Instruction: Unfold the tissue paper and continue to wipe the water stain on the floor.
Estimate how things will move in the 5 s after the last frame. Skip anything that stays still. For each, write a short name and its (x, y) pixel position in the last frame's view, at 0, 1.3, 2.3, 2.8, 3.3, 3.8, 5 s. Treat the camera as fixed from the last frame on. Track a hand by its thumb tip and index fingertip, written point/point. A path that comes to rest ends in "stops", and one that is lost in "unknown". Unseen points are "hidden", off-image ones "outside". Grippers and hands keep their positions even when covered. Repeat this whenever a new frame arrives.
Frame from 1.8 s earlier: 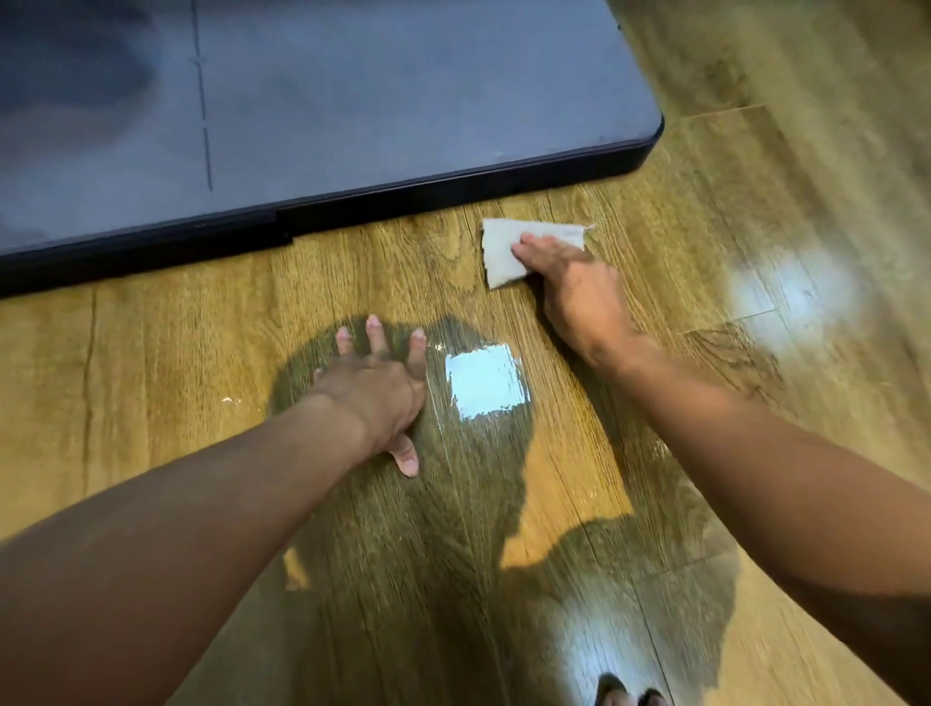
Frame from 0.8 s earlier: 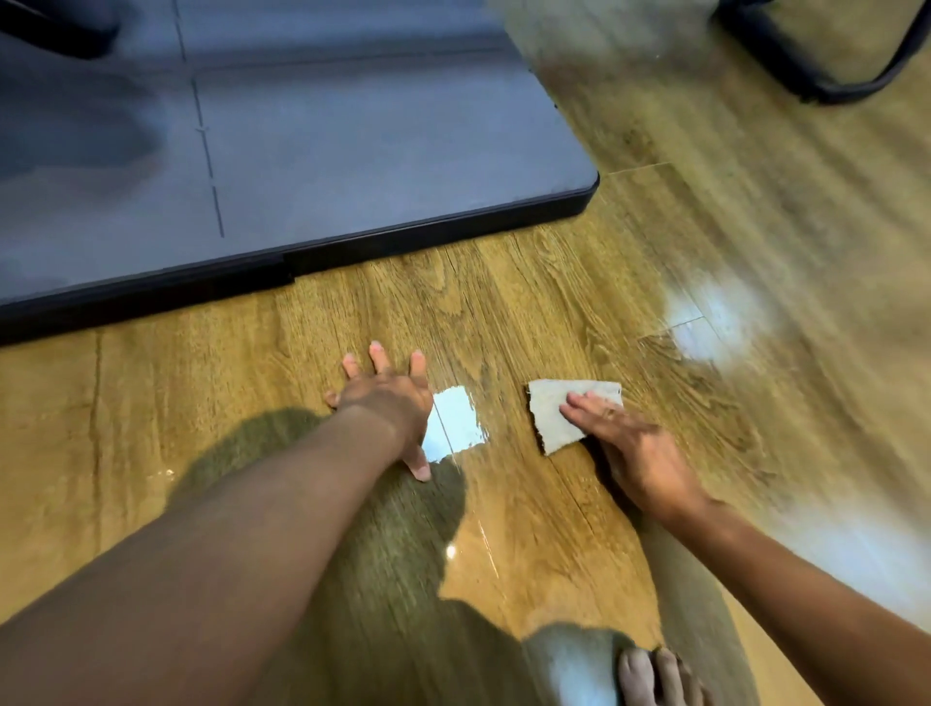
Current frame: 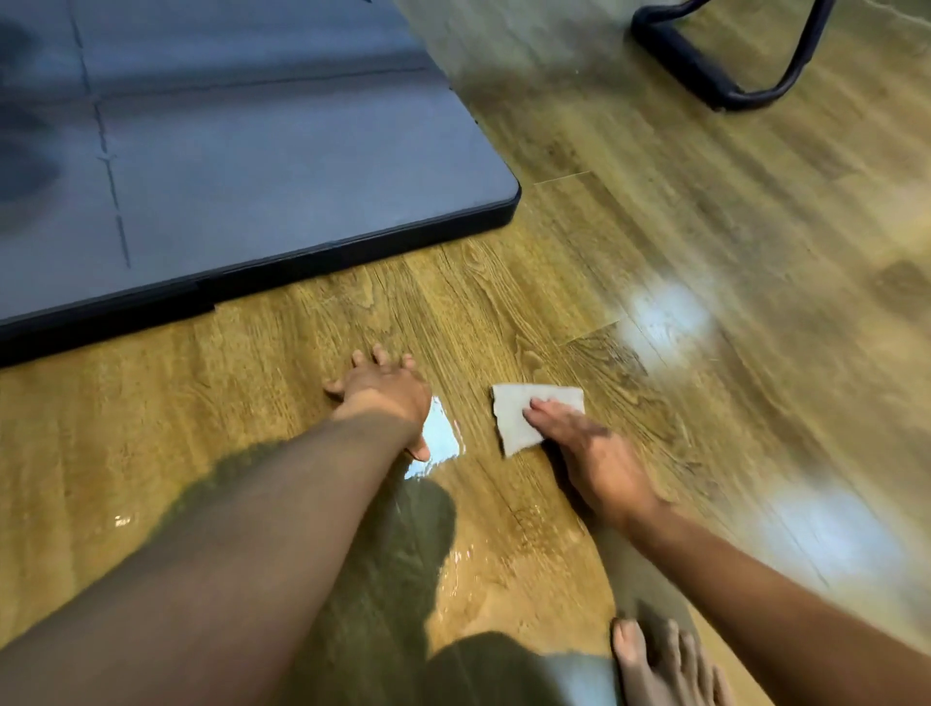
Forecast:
white tissue paper: (528, 413) (496, 252) (552, 356) (602, 421) (568, 435) (535, 417) (449, 283)
left hand: (424, 456)/(409, 348) (422, 448)/(421, 322) (425, 459)/(424, 329) (426, 458)/(420, 338) stops
right hand: (573, 456)/(530, 416) (520, 259)/(498, 247) (588, 381)/(554, 354) (628, 399)/(607, 378) (575, 468)/(558, 433) (554, 423)/(525, 392) (468, 311)/(446, 298)

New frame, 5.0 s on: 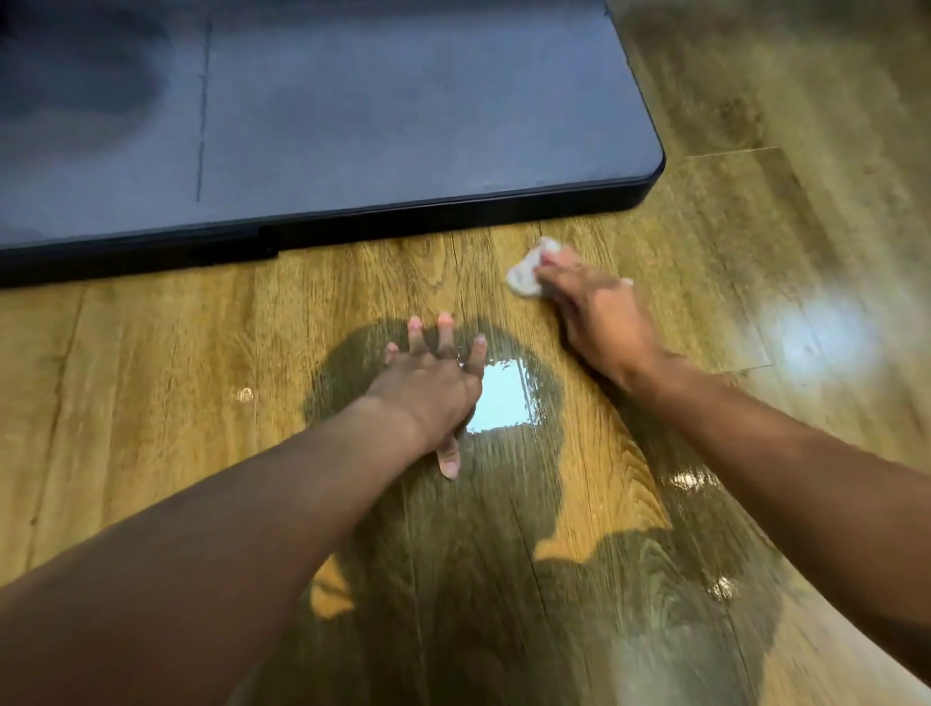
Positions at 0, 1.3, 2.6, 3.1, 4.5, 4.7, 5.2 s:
white tissue paper: (537, 271) (490, 526) (414, 352) (351, 334) (309, 513) (275, 562) (261, 452)
left hand: (453, 463)/(481, 328) (315, 503)/(355, 380) (313, 510)/(314, 378) (313, 506)/(310, 375) (196, 538)/(215, 375) (185, 537)/(213, 379) (184, 526)/(217, 385)
right hand: (551, 311)/(529, 288) (535, 575)/(484, 533) (439, 398)/(411, 370) (376, 359)/(356, 338) (364, 526)/(301, 501) (325, 589)/(259, 565) (309, 463)/(275, 442)

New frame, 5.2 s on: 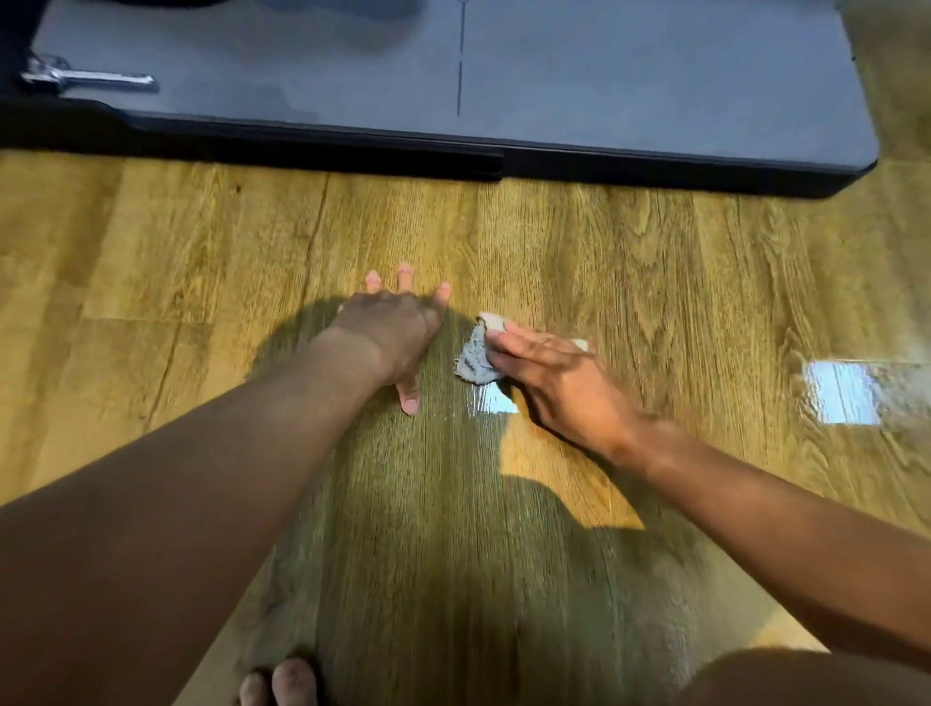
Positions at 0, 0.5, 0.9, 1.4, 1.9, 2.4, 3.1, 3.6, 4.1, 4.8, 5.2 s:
white tissue paper: (484, 351) (495, 230) (463, 231) (460, 269) (445, 355) (413, 415) (344, 327) (374, 229) (350, 209) (308, 304) (277, 434)
left hand: (407, 402)/(445, 286) (404, 398)/(443, 278) (408, 395)/(411, 278) (389, 410)/(401, 273) (359, 414)/(365, 284) (308, 421)/(315, 282) (257, 416)/(292, 286) (256, 408)/(273, 281) (255, 402)/(269, 278) (222, 427)/(227, 289) (221, 427)/(225, 304)
right hand: (528, 368)/(498, 345) (524, 249)/(505, 232) (487, 246)/(467, 228) (494, 295)/(470, 268) (482, 384)/(452, 354) (442, 471)/(414, 442) (377, 342)/(339, 324) (401, 245)/(386, 227) (380, 237)/(356, 211) (351, 321)/(314, 297) (331, 435)/(273, 418)

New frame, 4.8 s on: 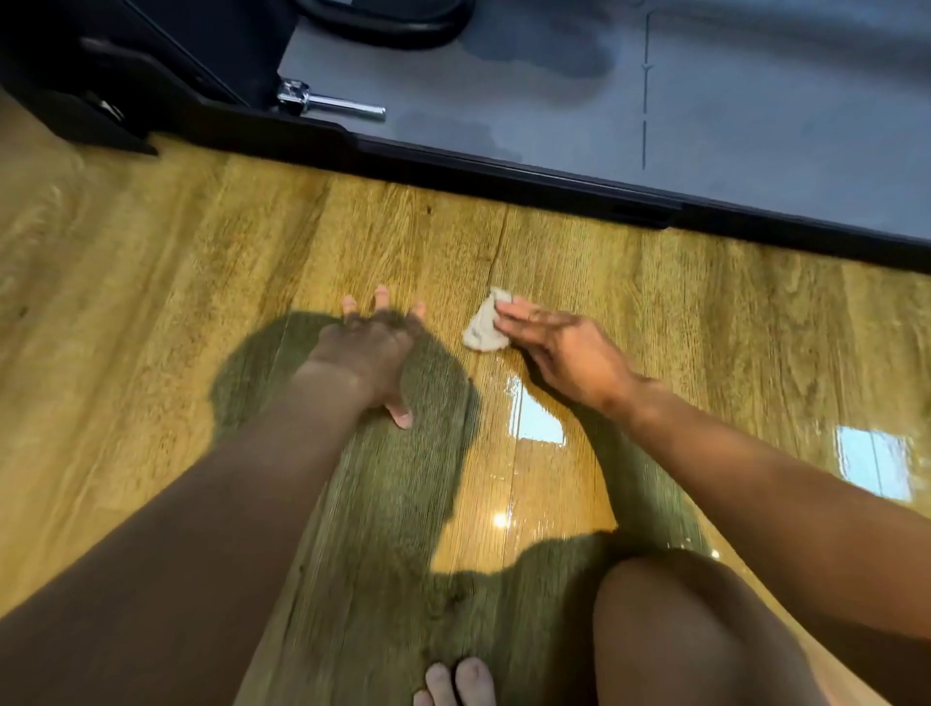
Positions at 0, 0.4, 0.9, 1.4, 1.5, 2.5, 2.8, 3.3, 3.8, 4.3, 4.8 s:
white tissue paper: (490, 322) (463, 438) (443, 368) (443, 283) (403, 364) (424, 230) (395, 334) (389, 421) (395, 495) (356, 378) (362, 266)
left hand: (407, 424)/(420, 299) (406, 424)/(415, 312) (365, 422)/(385, 293) (371, 420)/(356, 288) (371, 421)/(355, 288) (368, 423)/(353, 291) (371, 420)/(352, 288) (322, 439)/(322, 316) (312, 442)/(304, 324) (279, 447)/(284, 313) (283, 445)/(274, 313)
right hand: (528, 342)/(497, 316) (509, 445)/(463, 423) (488, 406)/(441, 383) (477, 333)/(432, 302) (457, 392)/(409, 371) (470, 251)/(425, 232) (440, 336)/(401, 327) (446, 399)/(386, 405) (444, 459)/(392, 454) (394, 377)/(356, 369) (407, 282)/(369, 275)

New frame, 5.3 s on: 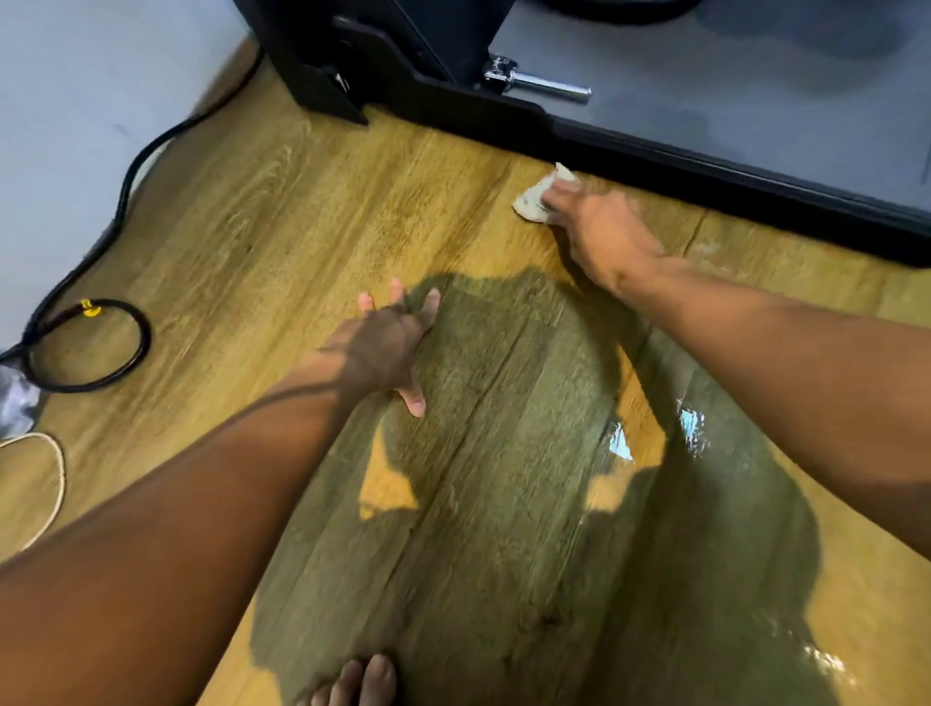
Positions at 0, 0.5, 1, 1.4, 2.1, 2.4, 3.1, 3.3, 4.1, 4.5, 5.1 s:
white tissue paper: (544, 197) (515, 219) (406, 391) (386, 420) (403, 336) (404, 332) (475, 180) (458, 205) (369, 368) (341, 448) (343, 311)
left hand: (416, 416)/(435, 291) (413, 414)/(433, 292) (338, 403)/(365, 290) (342, 404)/(362, 287) (346, 402)/(377, 282) (343, 402)/(376, 281) (343, 399)/(372, 280) (344, 397)/(373, 279) (342, 406)/(335, 281) (287, 398)/(338, 287) (298, 399)/(312, 276)
right hand: (562, 217)/(544, 215) (532, 262)/(506, 245) (422, 444)/(406, 395) (418, 483)/(371, 440) (455, 340)/(405, 316) (464, 339)/(408, 324) (501, 223)/(471, 200) (501, 208)/(476, 191) (428, 359)/(375, 341) (408, 449)/(356, 444) (387, 321)/(348, 303)

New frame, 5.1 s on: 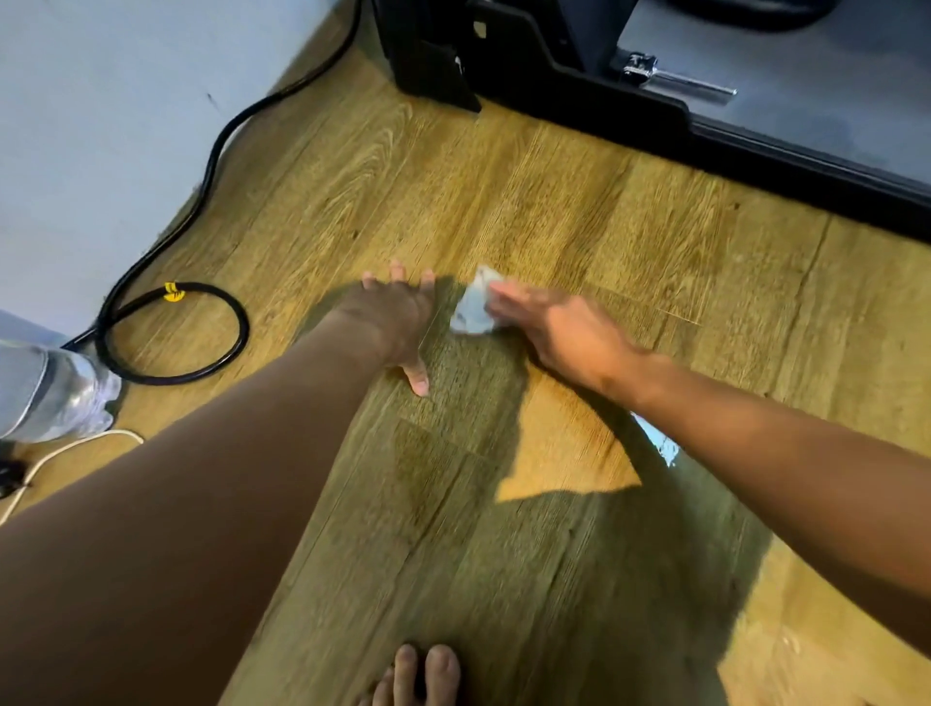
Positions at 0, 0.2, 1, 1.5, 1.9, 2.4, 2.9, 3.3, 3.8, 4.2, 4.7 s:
white tissue paper: (479, 303) (467, 312) (554, 144) (488, 203) (469, 268) (438, 387) (390, 423) (379, 368) (408, 275) (411, 205) (411, 148)
left hand: (423, 394)/(431, 266) (422, 394)/(428, 266) (425, 392)/(428, 266) (423, 395)/(428, 269) (420, 392)/(429, 264) (391, 379)/(417, 277) (354, 353)/(379, 258) (339, 333)/(378, 243) (346, 333)/(384, 225) stops
right hand: (526, 315)/(484, 294) (512, 350)/(471, 332) (590, 175)/(557, 149) (524, 239)/(488, 208) (511, 305)/(474, 276) (498, 435)/(448, 402) (449, 451)/(394, 425) (446, 389)/(390, 370) (468, 280)/(425, 255) (469, 224)/(428, 202) (457, 166)/(420, 143)

